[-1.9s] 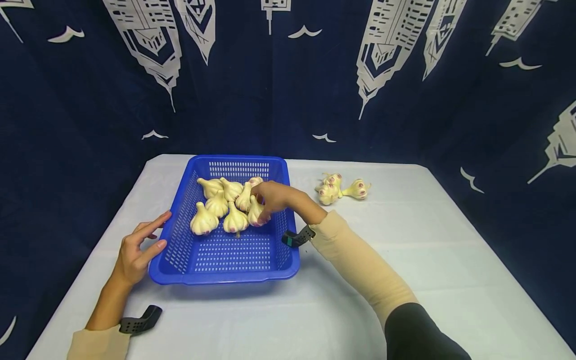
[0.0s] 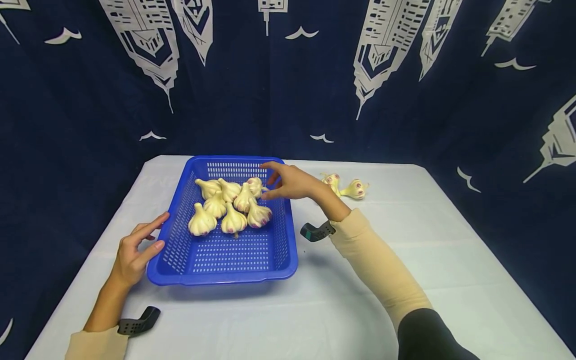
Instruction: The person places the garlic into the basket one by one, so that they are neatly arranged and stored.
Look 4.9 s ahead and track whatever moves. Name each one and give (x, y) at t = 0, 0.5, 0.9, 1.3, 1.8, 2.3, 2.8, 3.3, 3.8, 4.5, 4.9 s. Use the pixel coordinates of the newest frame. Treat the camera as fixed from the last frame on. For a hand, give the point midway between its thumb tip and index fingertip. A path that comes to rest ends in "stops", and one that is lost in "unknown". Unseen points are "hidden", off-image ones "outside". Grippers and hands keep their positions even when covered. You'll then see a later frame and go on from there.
white garlic bulb: (325, 196) (325, 196) (325, 196) (325, 196) (325, 196) (325, 196) (328, 193) (333, 196) (335, 192) (328, 185) (318, 180)
right hand: (267, 182) (287, 169) (304, 164) (316, 168) (326, 174) (329, 184) (330, 191) (337, 199) (338, 196) (327, 185) (318, 180)

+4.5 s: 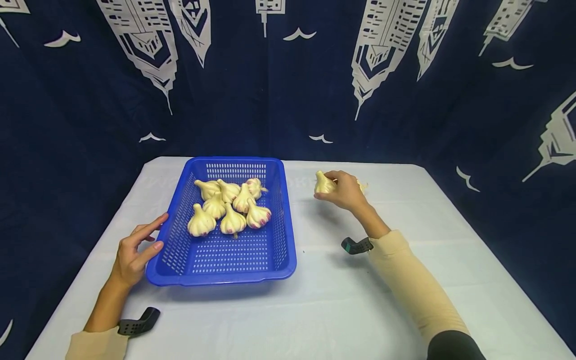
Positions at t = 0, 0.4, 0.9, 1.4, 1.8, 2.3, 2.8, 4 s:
white garlic bulb: (325, 185) (316, 180) (299, 174) (279, 177) (267, 178) (249, 182) (229, 188) (196, 222)
right hand: (326, 185) (316, 181) (301, 176) (281, 178) (269, 182) (251, 186) (229, 191) (198, 227)

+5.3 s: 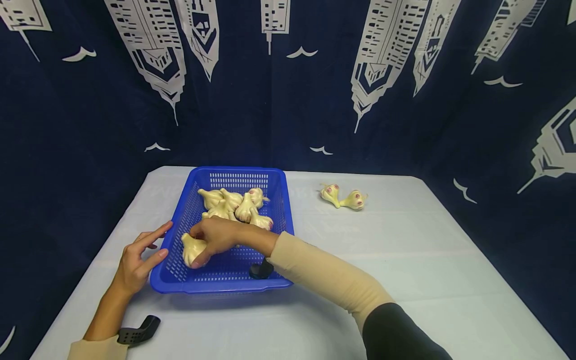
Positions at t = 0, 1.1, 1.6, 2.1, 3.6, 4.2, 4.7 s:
right hand: (201, 258) (203, 254) (204, 250) (222, 222) (328, 191) (351, 191) (359, 195)

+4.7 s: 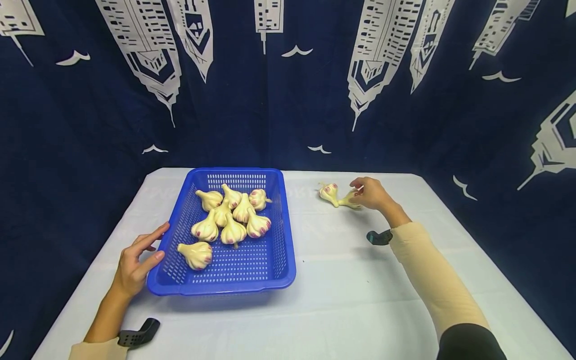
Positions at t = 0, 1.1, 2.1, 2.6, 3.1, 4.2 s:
white garlic bulb with purple streaks: (353, 200) (352, 197) (353, 190) (346, 184) (332, 181) (317, 183)
right hand: (357, 193) (359, 198) (360, 189) (354, 185) (342, 182) (323, 183)

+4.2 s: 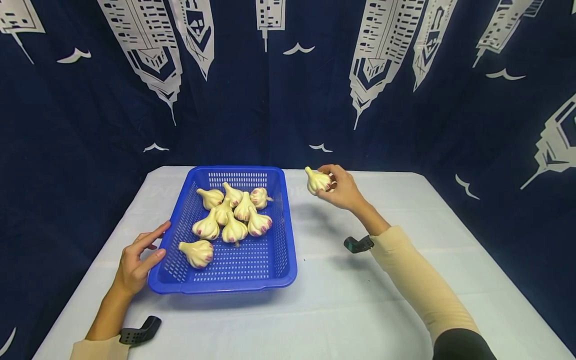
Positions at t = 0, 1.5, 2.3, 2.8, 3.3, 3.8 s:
white garlic bulb with purple streaks: (319, 182) (271, 195) (237, 208) (223, 221) (222, 239) (224, 258)
right hand: (324, 182) (280, 196) (247, 210) (232, 222) (232, 239) (235, 253)

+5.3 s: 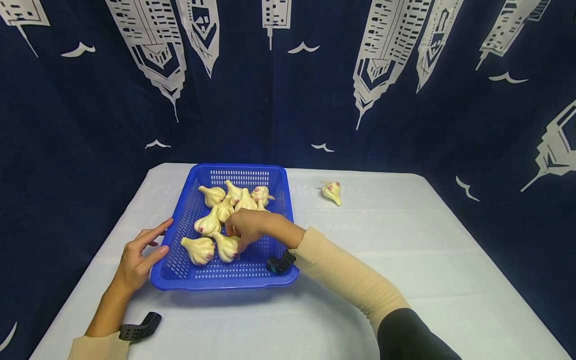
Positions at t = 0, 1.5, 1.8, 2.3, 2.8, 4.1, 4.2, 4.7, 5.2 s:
right hand: (242, 245) (273, 198) (289, 188) (311, 178) (328, 175) (337, 182) stops

